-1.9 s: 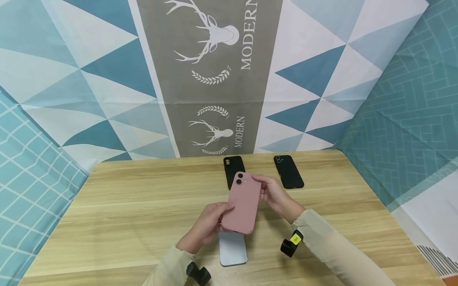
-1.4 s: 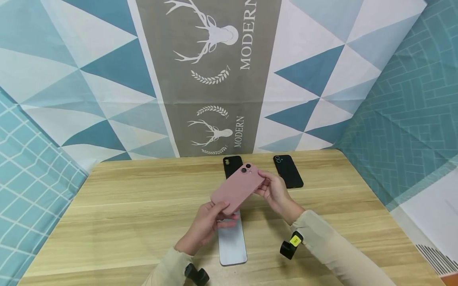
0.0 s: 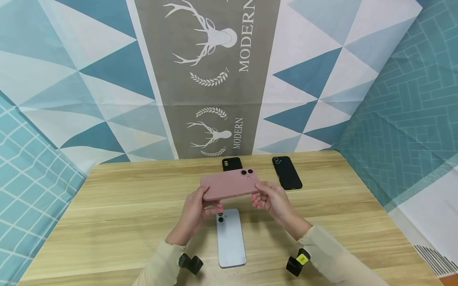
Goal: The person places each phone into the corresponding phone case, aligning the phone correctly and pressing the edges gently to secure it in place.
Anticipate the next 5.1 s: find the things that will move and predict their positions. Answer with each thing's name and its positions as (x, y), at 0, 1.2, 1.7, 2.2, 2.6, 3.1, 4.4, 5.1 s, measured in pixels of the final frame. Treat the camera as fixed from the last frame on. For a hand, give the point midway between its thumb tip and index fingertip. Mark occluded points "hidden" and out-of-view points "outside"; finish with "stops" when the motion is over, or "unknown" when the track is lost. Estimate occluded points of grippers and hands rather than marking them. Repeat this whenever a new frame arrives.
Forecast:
phone in pink case: (230, 184) (233, 185) (233, 183) (239, 186) (240, 183) (239, 181) (231, 191) (239, 185)
left hand: (208, 189) (210, 190) (212, 189) (216, 194) (217, 197) (218, 196) (214, 205) (229, 200)
right hand: (251, 188) (239, 197) (234, 199) (225, 203) (227, 199) (230, 192) (232, 199) (247, 191)

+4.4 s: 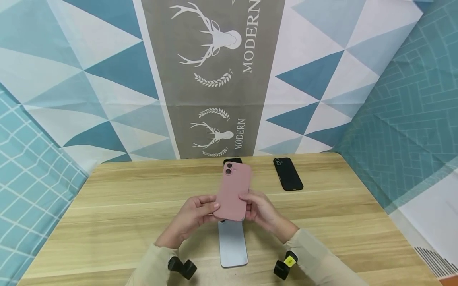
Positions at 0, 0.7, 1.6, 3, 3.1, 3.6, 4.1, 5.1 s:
phone in pink case: (233, 191) (242, 186) (262, 178) (262, 174) stops
black phone case: (233, 160) (233, 160) (233, 160) (233, 160) (233, 160) (242, 165) (241, 164) (237, 167)
left hand: (217, 205) (231, 200) (219, 181) (223, 173) (224, 173) (228, 173) (227, 176) (226, 178)
right hand: (235, 199) (249, 191) (268, 181) (268, 175) (267, 175) (270, 178) stops

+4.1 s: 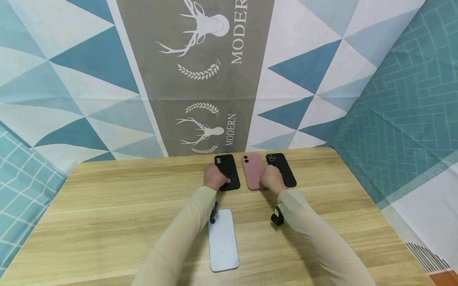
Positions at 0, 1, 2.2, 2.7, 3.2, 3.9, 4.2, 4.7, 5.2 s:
black phone case: (228, 172) (225, 172) (212, 175) (200, 180) (198, 183) (196, 184) (195, 185) (193, 184) (190, 183)
left hand: (218, 174) (216, 176) (205, 178) (198, 180) (194, 181) (191, 183) (190, 184) (184, 182) (180, 180)
right hand: (261, 179) (262, 180) (221, 215) (217, 222) (216, 223) (216, 220) (216, 219) (223, 218) (226, 214)

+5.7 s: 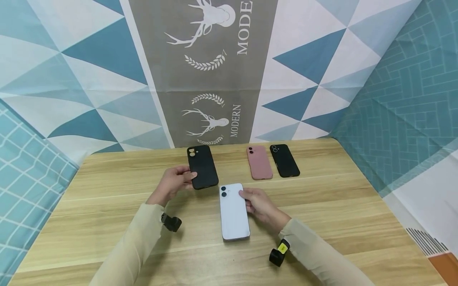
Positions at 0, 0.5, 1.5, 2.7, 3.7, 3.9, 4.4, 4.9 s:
white phone: (234, 212) (234, 206) (235, 199) (238, 197) (241, 197) (241, 197) (241, 199) hidden
black phone case: (203, 167) (209, 171) (217, 181) (222, 188) (226, 193) stops
left hand: (189, 172) (193, 177) (202, 187) (208, 194) (212, 199) stops
right hand: (234, 194) (237, 189) (236, 179) (235, 176) (235, 176) (235, 177) (236, 177) (230, 172)

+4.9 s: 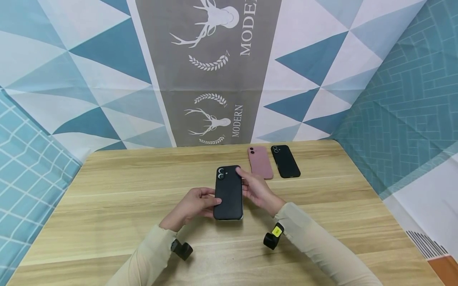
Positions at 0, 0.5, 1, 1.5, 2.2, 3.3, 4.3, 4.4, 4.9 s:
black phone case: (228, 192) (229, 193) (232, 199) (233, 211) (233, 213) (213, 179) stops
left hand: (215, 199) (217, 202) (211, 186) (214, 194) (214, 196) (187, 180) stops
right hand: (232, 171) (229, 175) (226, 181) (220, 192) (218, 191) (230, 184) (229, 187) (230, 190) (232, 191)

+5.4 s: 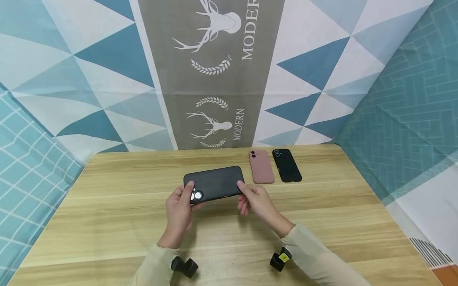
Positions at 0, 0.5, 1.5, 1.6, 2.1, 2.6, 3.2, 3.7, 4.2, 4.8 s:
black phone case: (215, 184) (215, 184) (215, 184) (215, 184) (209, 183) (202, 182) (201, 183) (203, 183) (207, 184) (211, 186)
left hand: (188, 186) (188, 185) (188, 183) (188, 181) (222, 194) (217, 192) (216, 195) (217, 195) (219, 193) (206, 195)
right hand: (235, 193) (236, 195) (232, 195) (232, 195) (226, 195) (227, 196) (227, 199) (227, 198) (231, 187) (233, 181)

